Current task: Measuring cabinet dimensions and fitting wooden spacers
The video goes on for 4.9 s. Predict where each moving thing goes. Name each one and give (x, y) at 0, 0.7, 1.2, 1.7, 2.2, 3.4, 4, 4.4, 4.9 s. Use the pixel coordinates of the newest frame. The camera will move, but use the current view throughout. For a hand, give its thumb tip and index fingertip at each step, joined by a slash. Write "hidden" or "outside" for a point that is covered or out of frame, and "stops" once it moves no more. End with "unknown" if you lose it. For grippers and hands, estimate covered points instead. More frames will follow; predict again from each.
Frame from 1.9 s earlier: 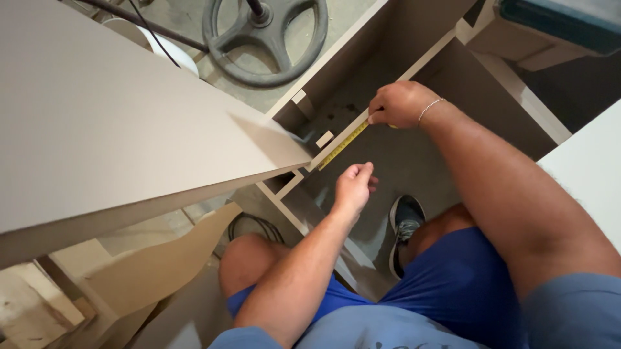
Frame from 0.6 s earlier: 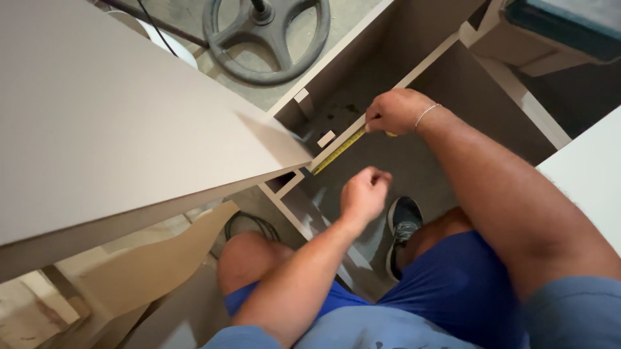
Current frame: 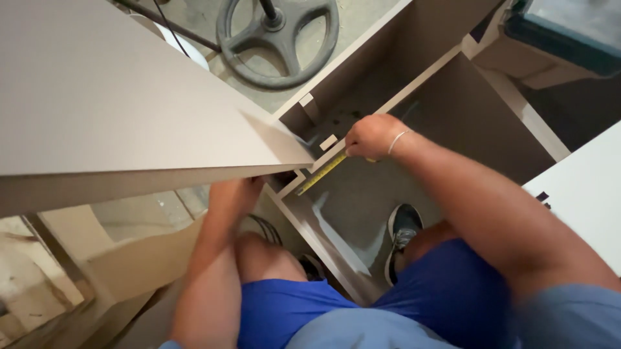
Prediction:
yellow and black tape measure: (365, 150) (339, 152) (340, 149) (339, 150) (339, 151) (408, 124) (376, 116) (371, 121) (368, 120)
left hand: (273, 182)/(268, 181) (277, 188)/(279, 182) (272, 185)/(270, 180) (273, 189)/(274, 185) (274, 191)/(276, 186) (359, 183)/(350, 156) (326, 107)/(325, 104) (329, 140)/(317, 139) (328, 145)/(320, 153)
right hand: (347, 151)/(350, 149) (329, 157)/(330, 154) (330, 155)/(337, 151) (330, 157)/(336, 152) (331, 157)/(334, 152) (384, 123)/(388, 118) (373, 116)/(372, 115) (367, 124)/(368, 122) (367, 122)/(363, 122)

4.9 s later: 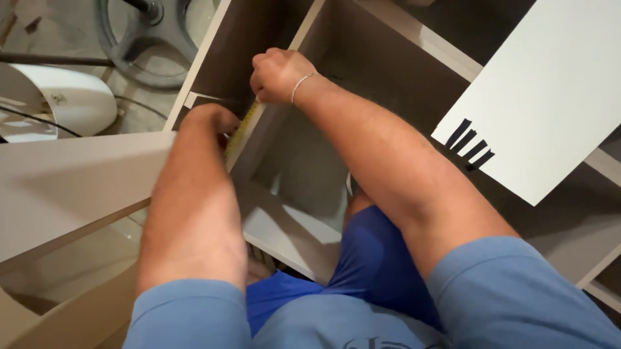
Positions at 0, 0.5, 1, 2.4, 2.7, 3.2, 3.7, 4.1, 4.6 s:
yellow and black tape measure: (263, 93) (265, 92) (265, 93) (266, 94) (266, 94) (265, 94) (271, 90) (284, 81) (296, 111)
left hand: (238, 132)/(233, 143) (246, 133)/(234, 146) (249, 119)/(240, 134) (255, 116)/(246, 136) (253, 118)/(244, 138) (253, 120)/(244, 138) (224, 86)/(223, 102) (239, 93)/(247, 96) (257, 105)/(257, 115)
right hand: (261, 96)/(259, 96) (262, 94)/(261, 94) (262, 95)/(263, 96) (262, 97)/(264, 94) (262, 97)/(264, 95) (262, 97)/(263, 95) (260, 90)/(260, 89) (254, 85)/(260, 82) (282, 131)/(280, 115)

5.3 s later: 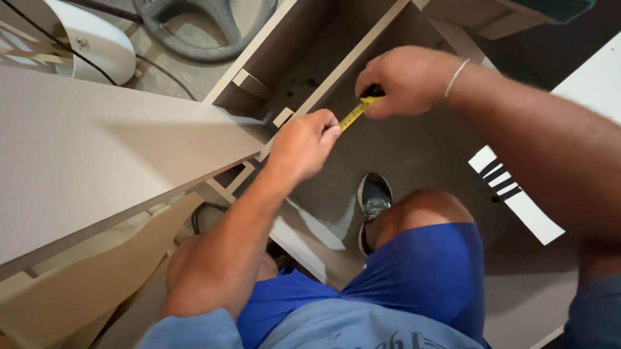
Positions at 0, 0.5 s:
left hand: (336, 130)/(331, 136) (326, 113)/(319, 119)
right hand: (369, 111)/(361, 96) (380, 100)/(372, 75)

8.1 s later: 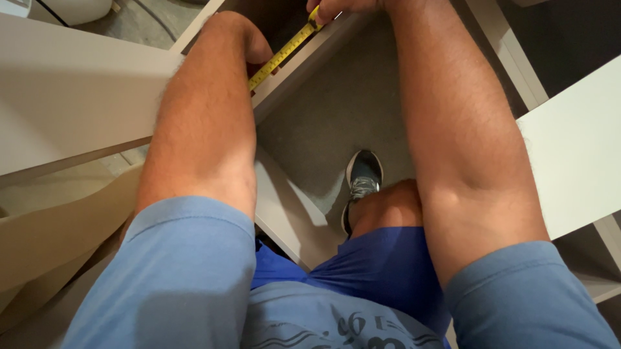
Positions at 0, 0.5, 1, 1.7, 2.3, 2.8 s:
yellow and black tape measure: hidden hidden (326, 24) (327, 22) (330, 20) (325, 9)

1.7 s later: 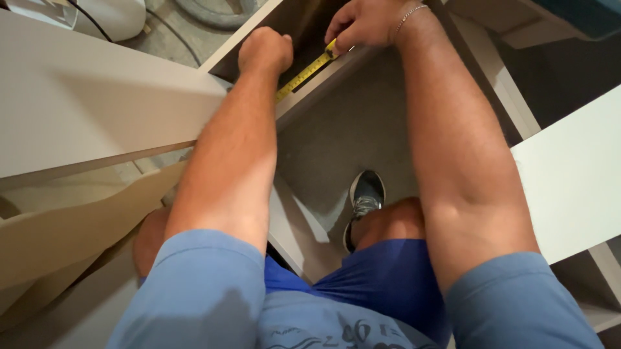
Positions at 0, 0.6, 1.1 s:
left hand: (287, 36)/(271, 41) (330, 70)/(331, 75) (360, 138)/(354, 140)

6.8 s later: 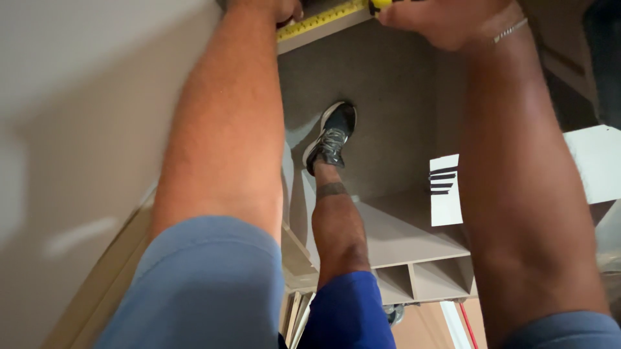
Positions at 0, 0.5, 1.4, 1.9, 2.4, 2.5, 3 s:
yellow and black tape measure: hidden (431, 159) (502, 213) (507, 215) stops
wooden spacer strip: hidden hidden (297, 20) (281, 13) stops

